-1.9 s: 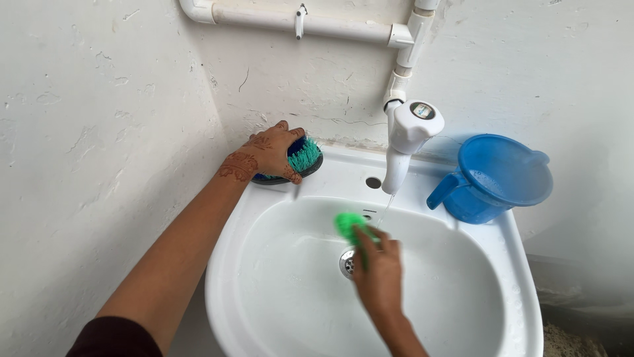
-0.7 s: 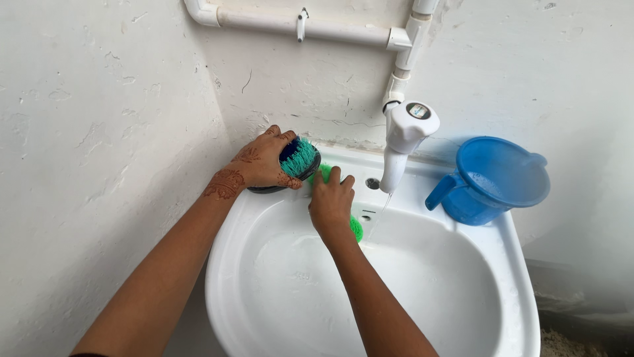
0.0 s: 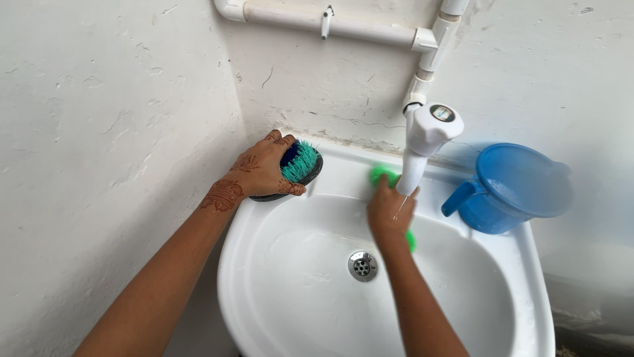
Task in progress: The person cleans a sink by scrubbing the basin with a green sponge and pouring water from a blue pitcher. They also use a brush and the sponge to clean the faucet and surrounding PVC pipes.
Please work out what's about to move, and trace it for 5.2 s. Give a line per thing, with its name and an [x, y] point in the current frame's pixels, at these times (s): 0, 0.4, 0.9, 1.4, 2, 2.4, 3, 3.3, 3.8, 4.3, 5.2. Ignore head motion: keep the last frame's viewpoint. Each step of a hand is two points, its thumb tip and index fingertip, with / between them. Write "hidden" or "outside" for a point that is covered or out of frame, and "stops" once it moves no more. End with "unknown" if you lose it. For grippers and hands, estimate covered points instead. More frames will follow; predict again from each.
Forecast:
green sponge: [394, 208] [378, 204] [333, 216] [348, 243] [345, 171] [341, 172] [325, 165] [285, 195] [306, 168] [294, 160] [276, 160]
multicolored scrub brush: [290, 170] [288, 164] [356, 165] [395, 187] [391, 176] stops
left hand: [303, 200]/[289, 140] [302, 195]/[288, 133] [357, 191]/[368, 141] [392, 212]/[406, 172] [267, 181]/[268, 165] [263, 179]/[266, 170] [251, 178]/[259, 168] [247, 165]/[251, 154] [281, 172]/[279, 171] [279, 158]/[280, 147] [267, 164]/[270, 152]
right hand: [386, 193]/[385, 175] [365, 198]/[366, 175] [327, 215]/[314, 190] [348, 252]/[336, 232] [331, 163]/[329, 152] [327, 169]/[324, 155] [314, 159]/[308, 141] [278, 200]/[254, 192] [281, 176]/[284, 165] [287, 164]/[283, 141] [280, 165]/[275, 148]

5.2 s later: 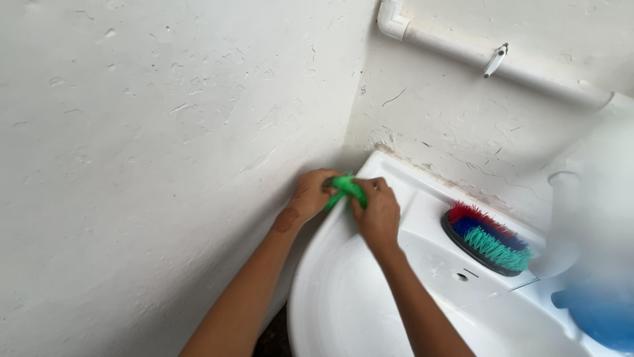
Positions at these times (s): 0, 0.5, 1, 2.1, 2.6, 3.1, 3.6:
green sponge: [349, 190] [305, 245] [324, 213] [329, 217] [309, 242] [292, 251] [343, 199]
left hand: [336, 191]/[343, 180] [300, 236]/[309, 224] [312, 208]/[318, 203] [315, 219]/[326, 206] [298, 244]/[303, 238] [282, 252]/[291, 243] [331, 201]/[330, 194]
right hand: [354, 199]/[354, 180] [321, 251]/[320, 231] [332, 224]/[330, 207] [337, 224]/[332, 205] [324, 253]/[315, 231] [310, 263]/[298, 243] [350, 209]/[344, 190]

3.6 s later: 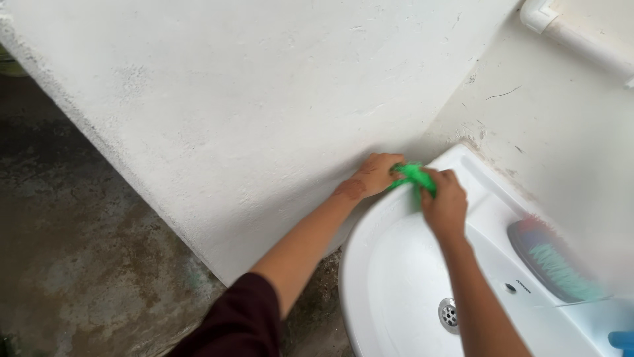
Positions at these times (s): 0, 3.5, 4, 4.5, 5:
green sponge: [415, 178] [404, 205] [419, 217] [434, 215] [431, 197]
left hand: [402, 177]/[403, 172] [416, 201]/[427, 190] [428, 214]/[434, 213] [437, 208]/[449, 208] [438, 188]/[440, 187]

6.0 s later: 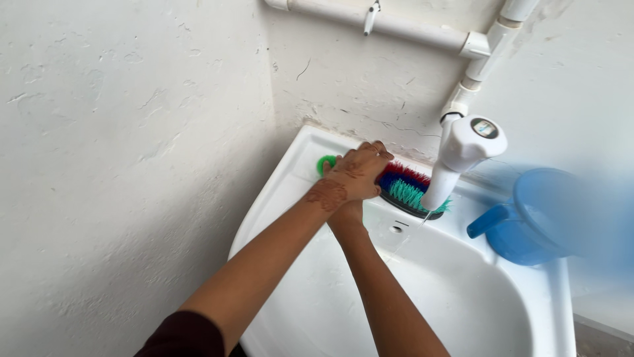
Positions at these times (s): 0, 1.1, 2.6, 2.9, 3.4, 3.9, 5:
green sponge: [330, 171] [413, 294] outside outside [87, 287] [129, 247] [369, 217]
multicolored scrub brush: [406, 191] [389, 201] outside outside outside [36, 303] [36, 303]
left hand: [377, 191]/[389, 159] [375, 225]/[379, 176] outside outside outside [72, 301]/outside [312, 190]/[296, 156]
right hand: [320, 189]/[329, 160] [407, 279]/[395, 251] outside [25, 356]/outside [86, 276]/[26, 262] [135, 235]/[76, 212] [350, 189]/[324, 164]

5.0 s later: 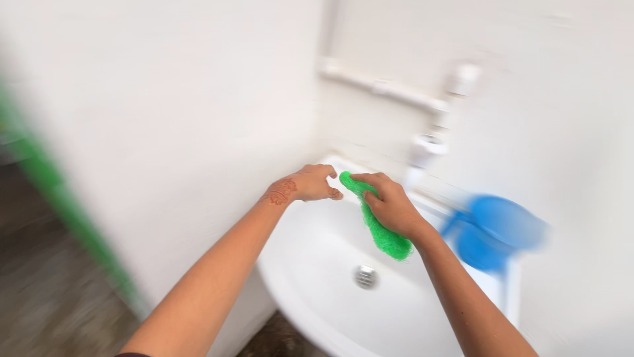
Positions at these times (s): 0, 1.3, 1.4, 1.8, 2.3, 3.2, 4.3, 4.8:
green sponge: [379, 220] [491, 249] [492, 250] [543, 244] [496, 246] [337, 339] [320, 313] [306, 303]
left hand: [341, 197]/[332, 176] [495, 263]/[479, 243] [495, 262]/[477, 242] [484, 259]/[468, 226] [426, 257]/[417, 242] [300, 225]/[304, 220] [300, 220]/[296, 223] [301, 217]/[297, 221]
right hand: [368, 196]/[353, 178] [484, 262]/[494, 254] [478, 255]/[499, 249] [531, 225]/[512, 224] [518, 264]/[487, 223] [336, 342]/[317, 322] [312, 290]/[320, 283] [300, 288]/[303, 276]

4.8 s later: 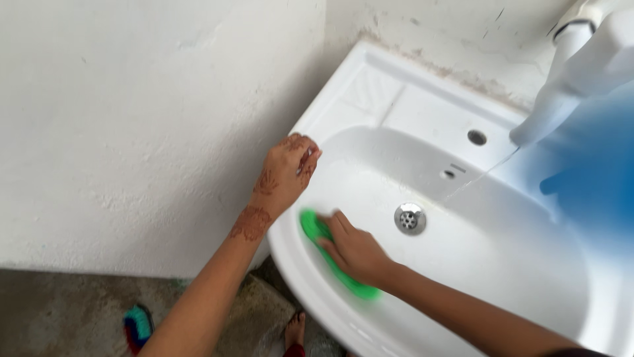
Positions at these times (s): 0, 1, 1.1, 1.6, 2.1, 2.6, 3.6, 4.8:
green sponge: [335, 258] [318, 233] [319, 228] [335, 179] [362, 138] [398, 152] [530, 205] [510, 244]
left hand: [318, 152]/[313, 157] [309, 144]/[315, 135] [306, 144]/[314, 135] [300, 148]/[314, 129] [307, 153]/[314, 139] [307, 155]/[312, 148] [452, 138]/[448, 139] [446, 134]/[454, 144]
right hand: [325, 242]/[327, 222] [315, 216]/[319, 195] [318, 211]/[322, 192] [340, 161]/[342, 135] [369, 125]/[364, 115] [411, 140]/[412, 122] [536, 197]/[580, 177] [548, 220]/[543, 198]

